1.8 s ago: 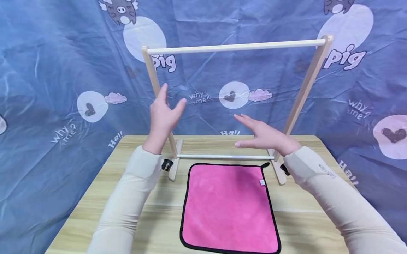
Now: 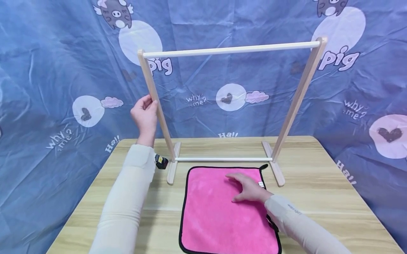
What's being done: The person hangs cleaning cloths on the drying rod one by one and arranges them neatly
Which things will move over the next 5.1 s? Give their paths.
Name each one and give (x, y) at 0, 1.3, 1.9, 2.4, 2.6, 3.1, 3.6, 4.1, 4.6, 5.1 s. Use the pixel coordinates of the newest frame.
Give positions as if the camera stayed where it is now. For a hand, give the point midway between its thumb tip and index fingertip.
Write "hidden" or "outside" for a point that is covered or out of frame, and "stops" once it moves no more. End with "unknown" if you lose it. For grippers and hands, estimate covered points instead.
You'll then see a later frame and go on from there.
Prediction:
pink cleaning cloth with black trim: (228, 207) (229, 208) (228, 208) (227, 205) (227, 204) (226, 204) (226, 202) (225, 201) (226, 195) (226, 192)
right hand: (232, 189) (234, 200) (234, 198) (236, 194) (236, 194) (236, 191) (233, 187) (231, 184) (235, 177) (235, 172)

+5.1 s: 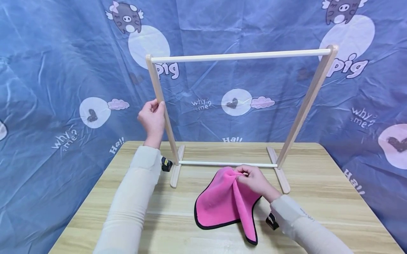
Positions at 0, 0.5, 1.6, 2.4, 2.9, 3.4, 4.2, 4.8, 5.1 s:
pink cleaning cloth with black trim: (231, 197) (231, 192) (232, 179) (233, 168) (235, 160) (237, 151) (241, 135) (244, 126) (245, 121)
right hand: (239, 177) (238, 173) (240, 162) (242, 148) (248, 139) (250, 128) (257, 108) (261, 98) (264, 91)

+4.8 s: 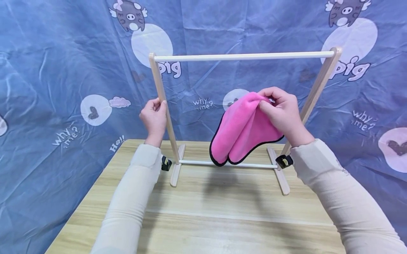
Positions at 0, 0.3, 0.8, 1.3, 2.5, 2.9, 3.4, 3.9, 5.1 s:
pink cleaning cloth with black trim: (245, 126) (247, 121) (251, 111) (254, 101) (267, 82) stops
left hand: (165, 99) (165, 98) (166, 98) (165, 99) (166, 99) (166, 99) (166, 99) (165, 98) (197, 102)
right hand: (263, 98) (266, 92) (270, 80) (273, 68) (282, 39) (282, 40) stops

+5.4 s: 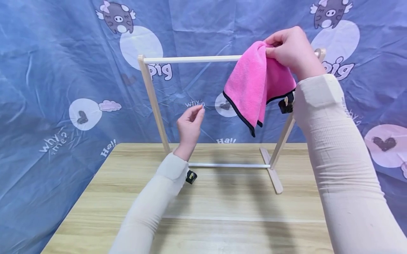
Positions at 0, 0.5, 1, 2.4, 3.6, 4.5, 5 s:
pink cleaning cloth with black trim: (258, 82) (257, 82) (258, 82) (248, 79) (244, 72) (243, 76) (245, 77)
left hand: (206, 107) (225, 96) (227, 90) (204, 56) (197, 30) (199, 47) (206, 58)

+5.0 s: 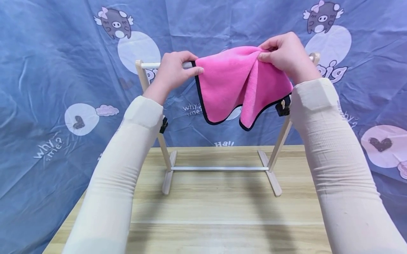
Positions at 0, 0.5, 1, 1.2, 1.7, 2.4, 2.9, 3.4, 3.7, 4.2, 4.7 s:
pink cleaning cloth with black trim: (242, 80) (241, 79) (239, 77) stops
left hand: (203, 63) (200, 59) (193, 52) (196, 55) (199, 62) (190, 52) (196, 58) stops
right hand: (261, 50) (261, 50) (261, 50) (261, 50) (261, 50) (261, 49) (262, 49) (262, 46) (263, 43) (261, 34) (269, 43)

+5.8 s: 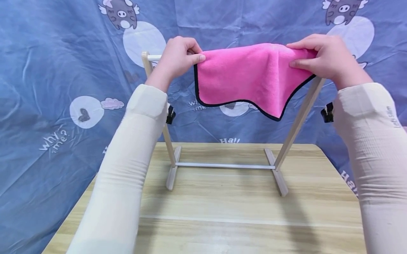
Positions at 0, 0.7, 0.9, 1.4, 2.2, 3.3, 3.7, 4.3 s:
pink cleaning cloth with black trim: (254, 74) (254, 75) (255, 74) (257, 67) (259, 66) (258, 71) (261, 70) (262, 65)
right hand: (294, 52) (301, 41) (304, 36) (308, 16) (313, 8) (312, 48) unknown

